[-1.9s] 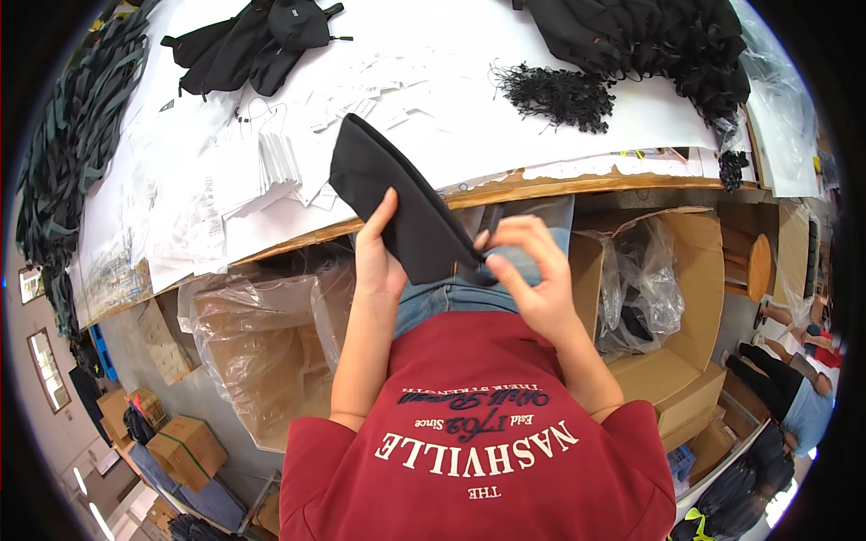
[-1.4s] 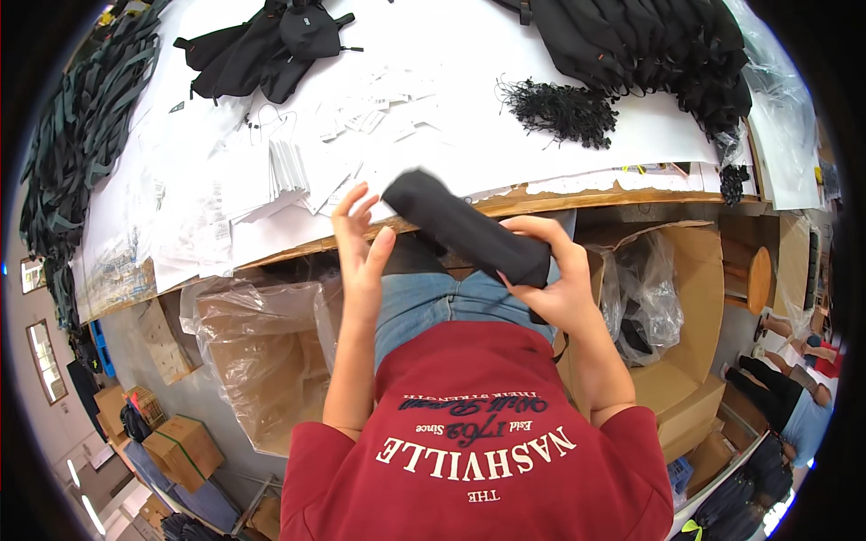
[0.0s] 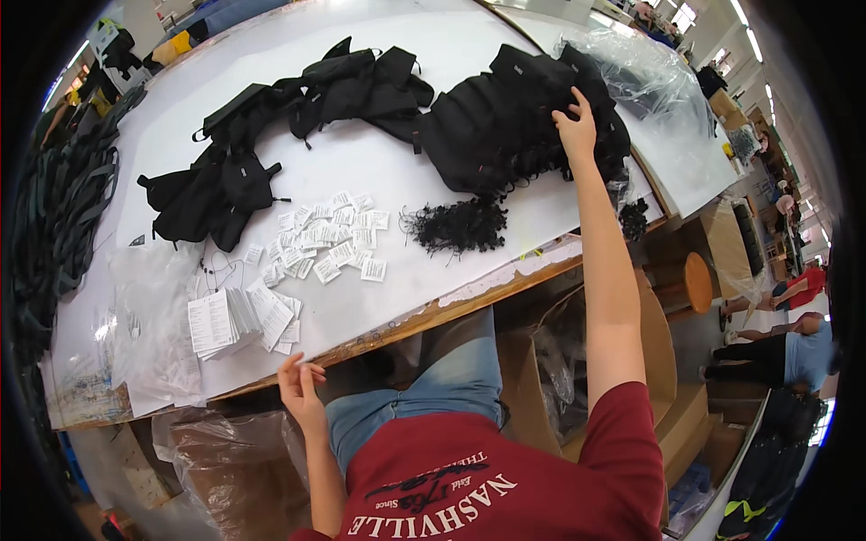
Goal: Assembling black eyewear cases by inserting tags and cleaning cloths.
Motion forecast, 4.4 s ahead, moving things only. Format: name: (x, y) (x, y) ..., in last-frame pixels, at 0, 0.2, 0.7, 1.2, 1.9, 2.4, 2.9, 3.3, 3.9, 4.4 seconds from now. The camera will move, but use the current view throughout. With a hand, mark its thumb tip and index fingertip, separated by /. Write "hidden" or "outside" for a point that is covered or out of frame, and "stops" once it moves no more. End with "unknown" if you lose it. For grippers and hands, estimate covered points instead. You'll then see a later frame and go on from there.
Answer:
folded gray and white hang tag: (210, 322) (210, 322) (209, 316) (191, 327) (335, 360) (349, 363) (383, 364) (394, 389) (394, 393) (382, 361)
thin black tag string: hidden hidden (406, 230) (426, 186) (417, 242) (409, 290) (406, 348) (395, 357) (400, 366) (409, 354)
left hand: (303, 365)/(300, 353) (224, 346)/(209, 338) (205, 312)/(182, 311) (181, 327)/(171, 324) (364, 362)/(327, 337) (374, 364)/(357, 343) (395, 363)/(386, 357) (368, 367)/(392, 372) (397, 370)/(395, 368) (170, 515)/(180, 473)
right hand: (552, 112)/(567, 91) (535, 144)/(540, 127) (405, 239)/(404, 233) (425, 162)/(431, 161) (432, 184)/(434, 189) (409, 271)/(409, 271) (403, 355)/(406, 345) (409, 363)/(413, 357) (406, 365)/(409, 362) (413, 367)/(411, 369)

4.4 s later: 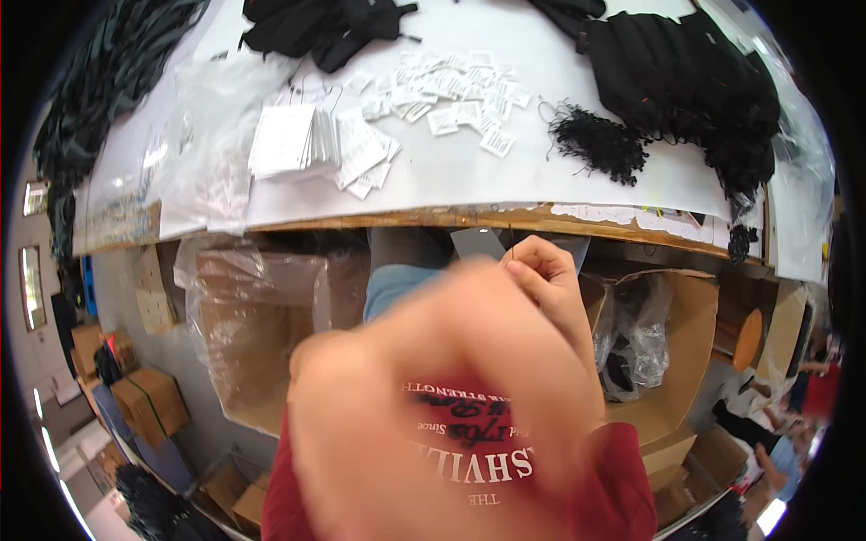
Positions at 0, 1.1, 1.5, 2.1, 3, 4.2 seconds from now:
folded gray and white hang tag: (478, 245) (464, 282) (455, 286) (447, 284) (462, 215) (451, 202)
thin black tag string: (506, 249) (477, 290) (466, 281) (450, 267) (441, 172) (438, 162)
left hand: (133, 419)/(157, 357) (311, 511)/outside unknown
right hand: (505, 265)/(501, 267) (475, 292)/(472, 295) (468, 296)/(469, 298) (457, 294)/(461, 292) (448, 184)/(450, 191) (441, 164)/(445, 174)

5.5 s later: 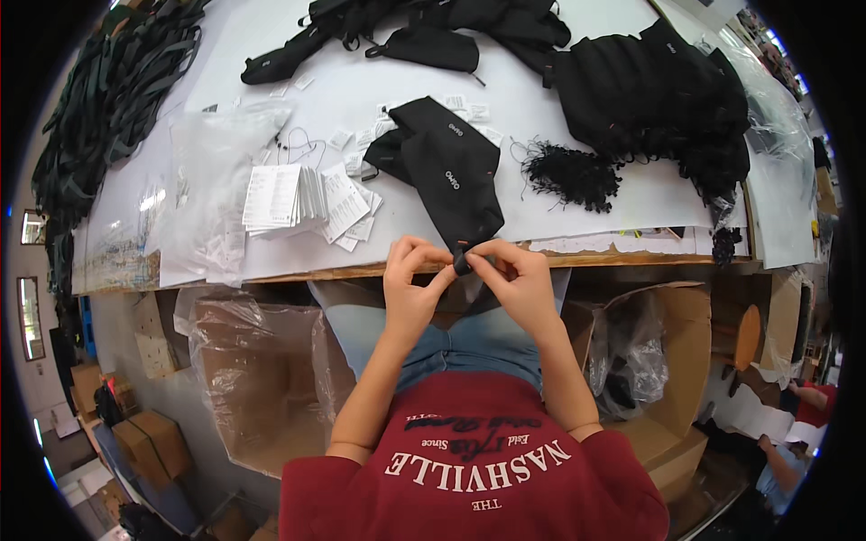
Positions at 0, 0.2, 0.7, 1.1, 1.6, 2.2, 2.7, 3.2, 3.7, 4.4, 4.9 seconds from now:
black zippered eyewear pouch: (456, 187) (444, 196) (443, 208) (438, 209) (439, 216) (429, 233) (426, 234) (427, 237) (431, 230) (438, 280) (428, 301)
folded gray and white hang tag: (470, 285) (456, 295) (446, 300) (444, 300) hidden hidden hidden hidden hidden hidden hidden
thin black tag string: (460, 260) (448, 272) (439, 277) (448, 288) (457, 303) (455, 315) (453, 320) (446, 330) hidden hidden hidden
left hand: (449, 265)/(445, 255) (445, 279)/(444, 265) (410, 274)/(405, 269) (423, 286)/(425, 283) (448, 306)/(442, 306) (446, 322)/(441, 322) (445, 330)/(435, 329) (441, 332)/(432, 333) (471, 366)/(465, 363) (421, 304)/(430, 283) (417, 326)/(426, 313)
right hand: (477, 259)/(478, 256) (464, 276)/(464, 267) (461, 284)/(460, 282) (479, 283)/(473, 273) (464, 298)/(471, 282) (461, 311)/(475, 304) (459, 323)/(472, 317) (453, 326)/(472, 314) (432, 289)/(430, 256) (469, 295)/(469, 285) (461, 317)/(458, 305)

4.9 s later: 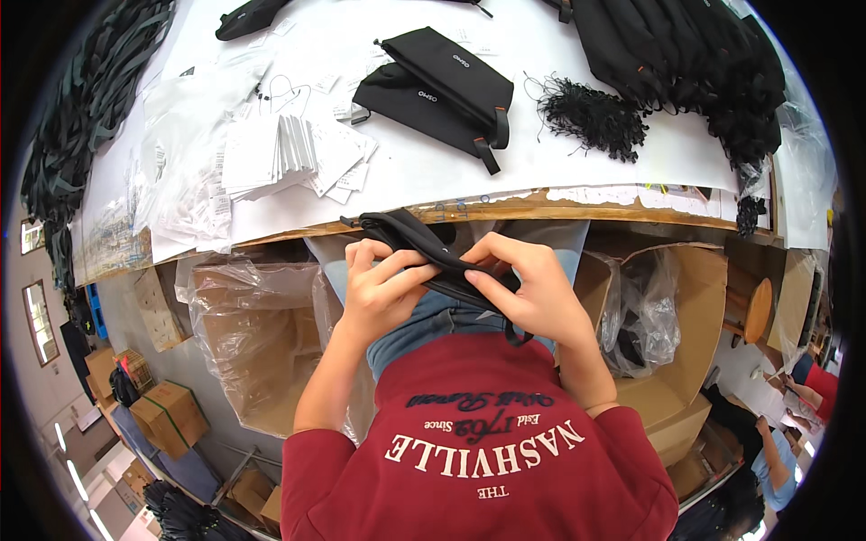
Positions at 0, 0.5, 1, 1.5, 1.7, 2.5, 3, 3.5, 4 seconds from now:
black zippered eyewear pouch: (436, 257) (464, 234) (472, 232) (460, 235) (457, 236) (458, 237) (455, 234) (456, 237) (444, 210)
folded gray and white hang tag: hidden (509, 289) (515, 291) (507, 294) (505, 294) (507, 292) (501, 291) (501, 291) (476, 287)
small white sachet: hidden hidden hidden hidden (364, 162) (398, 179) (466, 241) (472, 253) hidden
left hand: (424, 284)/(434, 270) (430, 265)/(433, 248) (361, 187)/(341, 174) (366, 189)/(350, 172) (364, 182)/(353, 165) (384, 193)/(378, 190) (440, 234)/(441, 227) (439, 246)/(447, 236) (412, 243)/(404, 194)
right hand: (474, 276)/(470, 263) (516, 227)/(515, 213) (516, 240)/(515, 229) (502, 244)/(501, 232) (499, 245)/(498, 233) (500, 247)/(499, 232) (497, 244)/(494, 229) (503, 234)/(500, 220) (486, 242)/(486, 226)

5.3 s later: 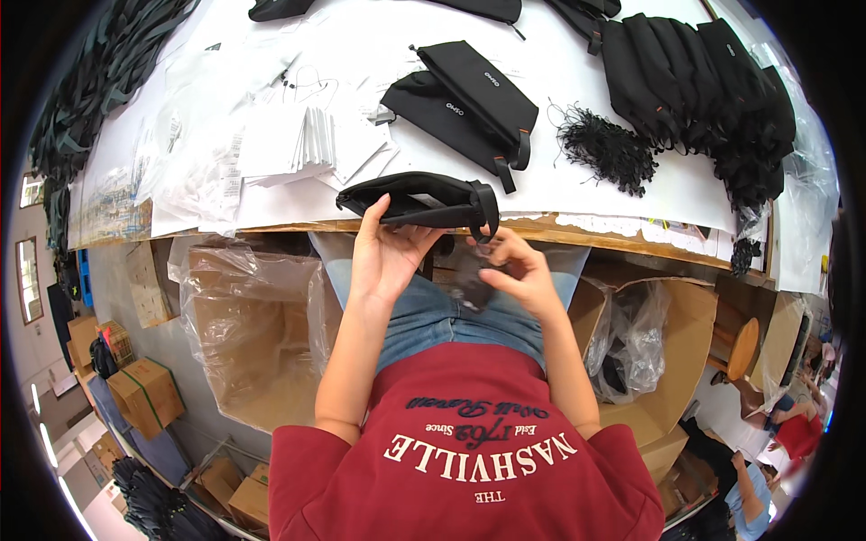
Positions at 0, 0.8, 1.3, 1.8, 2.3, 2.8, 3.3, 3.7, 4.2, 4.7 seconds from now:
black zippered eyewear pouch: (417, 200) (411, 220) (404, 175) (417, 148) (424, 146) (448, 192) (448, 195) (451, 194) (459, 188) (441, 183)
folded gray and white hang tag: (472, 281) (526, 308) (565, 237) (570, 233) (598, 189) (594, 157) (582, 151) (580, 159) (547, 157) (430, 149)
thin black tag string: hidden hidden (535, 189) (542, 178) (543, 172) (551, 203) (549, 209) (554, 212) hidden hidden
left hand: (384, 197)/(411, 193) (366, 197)/(403, 192) (383, 202)/(389, 205) (394, 173)/(398, 134) (395, 155)/(417, 112) (438, 219)/(441, 206) (443, 215)/(448, 203) stops
right hand: (484, 275)/(496, 264) (527, 294)/(525, 257) (578, 213)/(565, 194) (589, 220)/(572, 205) (632, 228)/(602, 185) (599, 157)/(572, 152) (597, 150)/(568, 146) (591, 161)/(572, 165) (553, 163)/(557, 187) (470, 201)/(474, 184)

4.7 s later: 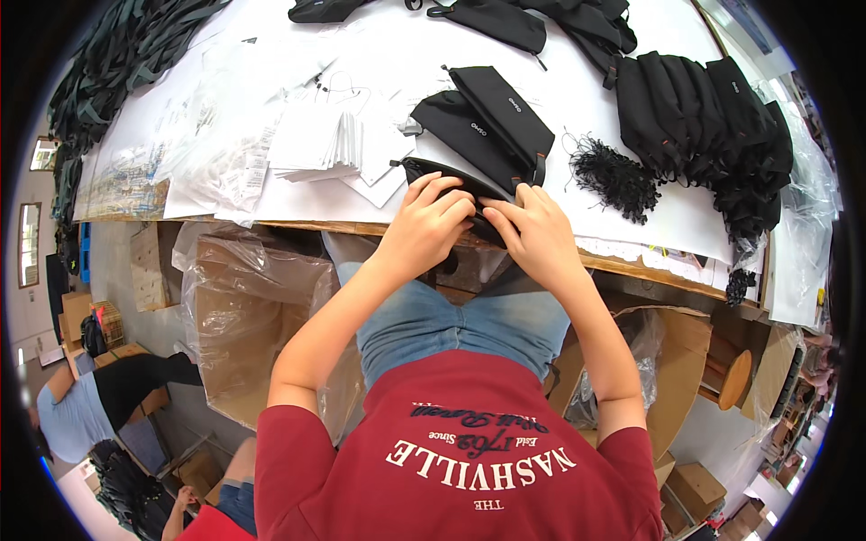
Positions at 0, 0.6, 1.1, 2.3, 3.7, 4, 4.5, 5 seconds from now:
black zippered eyewear pouch: (463, 196) (476, 190) (483, 250) (434, 225) (788, 132) (773, 117) hidden hidden
left hand: (466, 224)/(468, 213) (464, 206)/(417, 165) (489, 264)/(495, 232) (417, 217)/(442, 211) (364, 263)/(366, 264) (365, 260)/(368, 262) (372, 265)/(374, 265) (378, 273)/(379, 272)
right hand: (489, 215)/(494, 199) (513, 223)/(518, 215) (528, 220)/(522, 191) (476, 307)/(489, 301) (789, 138)/(806, 143) (770, 129)/(784, 132) (613, 177)/(613, 171) (584, 158)/(589, 157)

